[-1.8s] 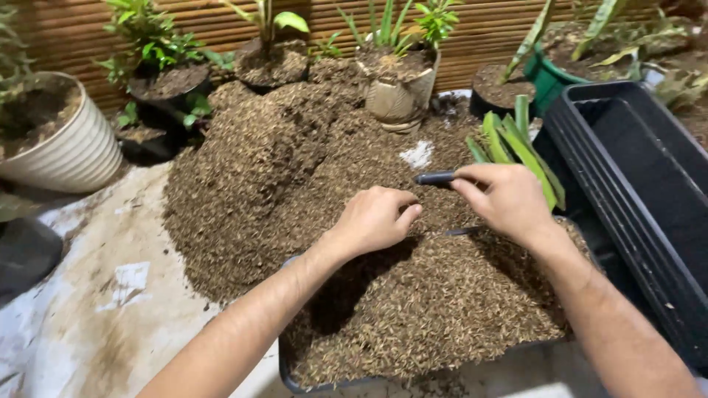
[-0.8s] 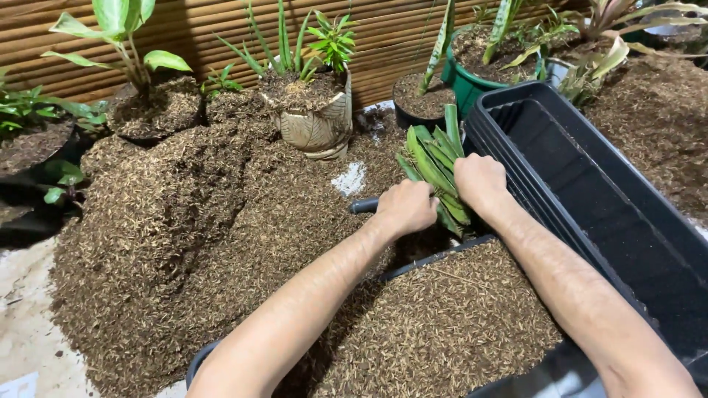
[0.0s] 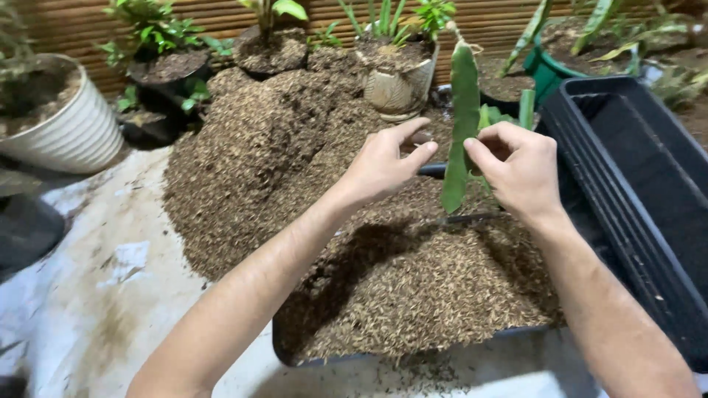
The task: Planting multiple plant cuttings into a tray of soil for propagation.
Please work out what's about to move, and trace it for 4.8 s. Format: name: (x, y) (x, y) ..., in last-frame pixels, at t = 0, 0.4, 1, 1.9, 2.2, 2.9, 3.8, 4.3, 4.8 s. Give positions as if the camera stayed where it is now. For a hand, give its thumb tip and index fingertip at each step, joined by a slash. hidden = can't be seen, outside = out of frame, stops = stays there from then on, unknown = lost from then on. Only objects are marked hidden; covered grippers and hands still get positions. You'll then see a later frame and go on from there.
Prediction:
green cactus cutting: (462, 124) (341, 205) (312, 266) (329, 283) (333, 300) (317, 297) (323, 297) (322, 292) (322, 290)
left hand: (430, 145)/(428, 120) (339, 228)/(339, 193) (309, 278)/(309, 251) (316, 289)/(315, 266) (316, 296)/(315, 276) (337, 326)/(292, 275) (306, 290)/(303, 260) (317, 288)/(309, 264) (317, 288)/(309, 262)
right hand: (472, 141)/(472, 142) (351, 225)/(341, 217) (305, 279)/(298, 253) (312, 295)/(324, 281) (322, 310)/(322, 288) (313, 308)/(319, 291) (319, 314)/(307, 274) (358, 300)/(357, 243) (348, 270)/(340, 227)

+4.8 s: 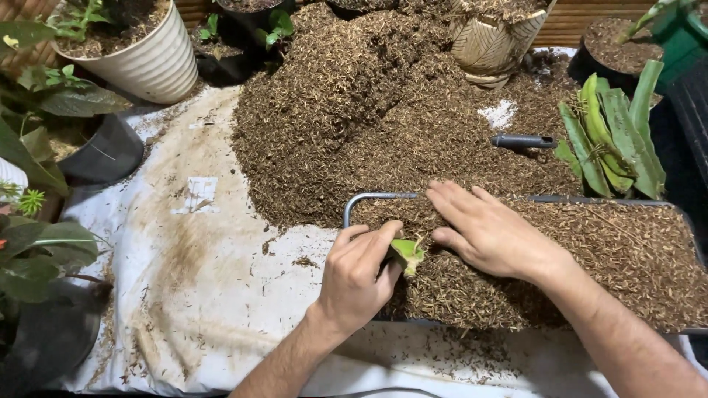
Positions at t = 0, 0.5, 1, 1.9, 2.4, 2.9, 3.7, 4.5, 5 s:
left hand: (398, 249)/(398, 221) (398, 250)/(400, 221) (401, 244)/(401, 218) (400, 247)/(402, 221) (400, 248)/(400, 224) (402, 256)/(402, 225) (385, 273)/(379, 233) (365, 250)/(367, 223) (372, 251)/(374, 232)
right hand: (432, 236)/(425, 191) (448, 267)/(423, 216) (463, 282)/(444, 252) (416, 276)/(404, 273) (408, 286)/(385, 284) (407, 290)/(395, 286) (432, 255)/(412, 231) (415, 225)/(377, 225) (407, 236)/(375, 236)

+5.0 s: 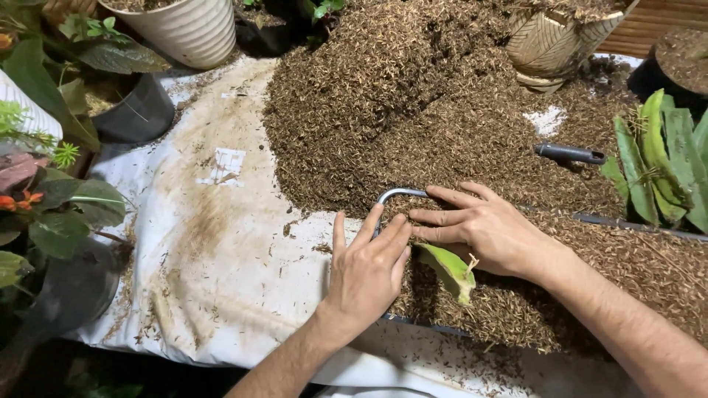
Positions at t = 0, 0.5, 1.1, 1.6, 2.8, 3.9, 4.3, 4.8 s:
left hand: (407, 249)/(410, 230) (409, 245)/(411, 224) (415, 260)/(418, 236) (415, 261)/(416, 236) (408, 266)/(412, 247) (412, 253)/(419, 219) (423, 262)/(428, 221) (421, 261)/(428, 221)
right hand: (445, 238)/(411, 233) (427, 238)/(410, 222) (438, 265)/(428, 238) (470, 270)/(460, 236) (420, 298)/(412, 278) (542, 269)/(536, 218) (520, 281)/(514, 230) (497, 266)/(491, 224)

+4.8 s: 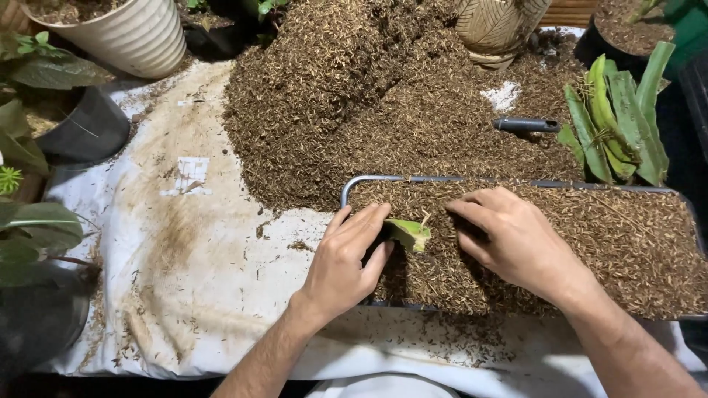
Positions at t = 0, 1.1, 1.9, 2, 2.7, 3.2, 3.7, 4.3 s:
left hand: (385, 245)/(386, 204) (379, 244)/(384, 213) (371, 249)/(373, 217) (370, 250)/(375, 220) (366, 261)/(370, 240) (381, 273)/(379, 238) (381, 265)/(380, 241) (377, 244)/(380, 225)
right hand: (459, 240)/(449, 201) (414, 262)/(422, 236) (427, 266)/(428, 247) (410, 269)/(411, 258) (408, 277)/(402, 268) (405, 277)/(404, 258) (399, 274)/(397, 253) (421, 240)/(394, 212)

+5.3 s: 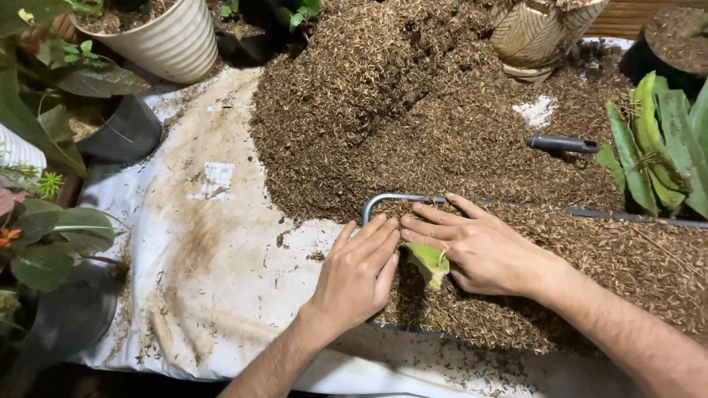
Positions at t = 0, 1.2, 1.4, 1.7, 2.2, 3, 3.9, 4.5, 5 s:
left hand: (395, 255)/(399, 236) (398, 274)/(398, 249) (398, 272)/(400, 251) (394, 277)/(399, 260) (398, 282)/(404, 262) (401, 296)/(407, 277) (402, 291)/(402, 263) (398, 257)/(403, 236) (400, 257)/(412, 231)
right hand: (453, 263)/(408, 237) (452, 270)/(405, 242) (451, 273)/(402, 241) (446, 274)/(417, 246) (434, 294)/(430, 279) (419, 322)/(413, 299) (423, 316)/(413, 291) (433, 271)/(418, 248) (439, 271)/(419, 241)

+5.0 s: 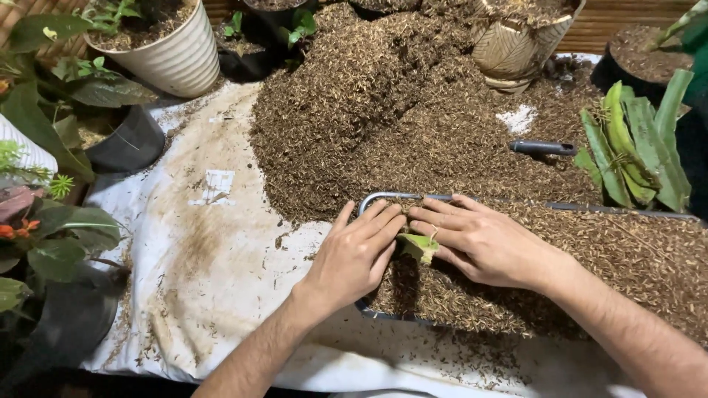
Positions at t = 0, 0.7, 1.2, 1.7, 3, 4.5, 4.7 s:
soil-filled rectangular planter tray: (531, 271) (531, 271) (537, 269) (529, 268) (483, 258) stops
left hand: (393, 243)/(404, 219) (386, 278)/(398, 261) (489, 278)/(466, 232) (482, 275)/(457, 232) (422, 292)/(410, 240) (429, 295)/(399, 255) (427, 292)/(392, 256)
right hand: (429, 253)/(411, 228) (495, 232)/(450, 219) (512, 215)/(505, 183) (497, 205)/(505, 209) (427, 287)/(415, 250) (407, 281)/(424, 268) (414, 280)/(423, 265)

